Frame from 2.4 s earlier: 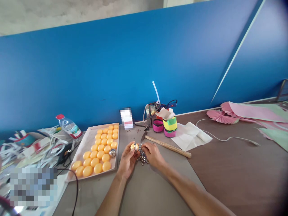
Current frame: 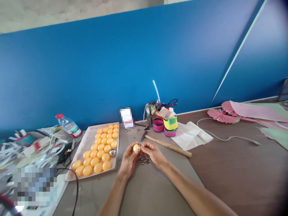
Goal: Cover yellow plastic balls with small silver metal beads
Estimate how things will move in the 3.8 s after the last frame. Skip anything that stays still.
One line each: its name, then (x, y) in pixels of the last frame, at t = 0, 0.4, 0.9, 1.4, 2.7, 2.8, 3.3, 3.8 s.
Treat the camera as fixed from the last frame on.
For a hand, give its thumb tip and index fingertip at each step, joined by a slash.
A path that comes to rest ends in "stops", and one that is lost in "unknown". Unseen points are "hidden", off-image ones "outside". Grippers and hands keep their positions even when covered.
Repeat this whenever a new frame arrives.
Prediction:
right hand: (141, 148)/(142, 150) (141, 149)/(142, 151) (142, 147)/(143, 148) (143, 154)/(143, 156) (141, 148)/(141, 148) (140, 149)/(142, 149) stops

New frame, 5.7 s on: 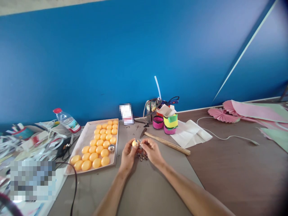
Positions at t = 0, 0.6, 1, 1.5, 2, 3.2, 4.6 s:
right hand: (141, 144)/(142, 145) (140, 144)/(141, 146) (140, 145)/(141, 147) (140, 146)/(141, 147) (142, 142)/(141, 144) (142, 150)/(141, 153) (144, 141)/(144, 143)

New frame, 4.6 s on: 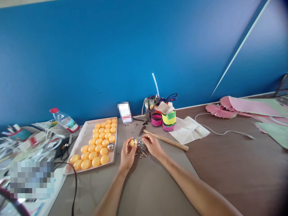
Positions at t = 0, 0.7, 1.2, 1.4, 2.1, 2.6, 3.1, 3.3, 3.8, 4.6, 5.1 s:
right hand: (142, 139)/(142, 141) (141, 147)/(141, 149) (141, 139)/(142, 141) (142, 138)/(142, 141) (139, 143)/(140, 143) (139, 143)/(140, 144) (138, 144)/(141, 144) (137, 143)/(141, 145) (143, 146)/(143, 144) (141, 148)/(141, 149) (142, 142)/(141, 142)

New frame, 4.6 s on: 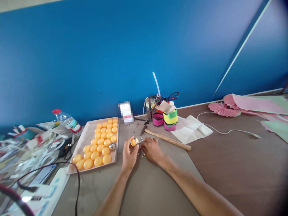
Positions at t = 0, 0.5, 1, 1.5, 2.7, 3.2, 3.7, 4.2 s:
right hand: (143, 147)/(142, 149) (143, 141)/(142, 142) (141, 142)/(140, 143) (141, 142)/(140, 143) (140, 142)/(141, 144) (145, 145)/(144, 144) (146, 142)/(143, 142) (141, 140)/(142, 141)

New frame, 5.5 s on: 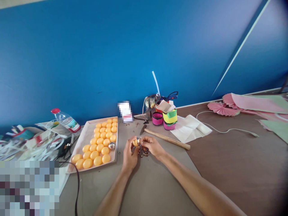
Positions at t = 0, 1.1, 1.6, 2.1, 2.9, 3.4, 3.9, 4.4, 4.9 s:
yellow ball partly covered with silver beads: (136, 142) (137, 143) (133, 140) (128, 139) (126, 140) (127, 141) (125, 140) (125, 143) (123, 143)
hammer with wooden handle: (164, 138) (164, 138) (164, 138) (152, 140) (146, 145) (145, 145) (145, 146) (148, 144) (145, 144)
left hand: (138, 146)/(137, 139) (139, 146)/(138, 139) (135, 142)/(131, 136) (123, 138)/(128, 139) stops
right hand: (141, 143)/(142, 145) (140, 142)/(141, 143) (155, 136)/(153, 131) (149, 139)/(144, 135) (146, 144)/(139, 142) (145, 145)/(138, 142) (140, 148)/(136, 146) (143, 144)/(140, 140) (142, 145)/(138, 140)

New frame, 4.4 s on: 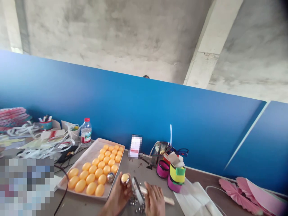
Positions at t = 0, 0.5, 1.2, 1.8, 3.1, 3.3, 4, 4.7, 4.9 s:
left hand: (126, 172)/(129, 178) (126, 171)/(128, 176) (124, 172)/(128, 178) (125, 173)/(128, 179) (125, 173)/(128, 179) (124, 172)/(127, 180) (124, 172)/(127, 183) (125, 173)/(130, 181) (126, 173)/(130, 178)

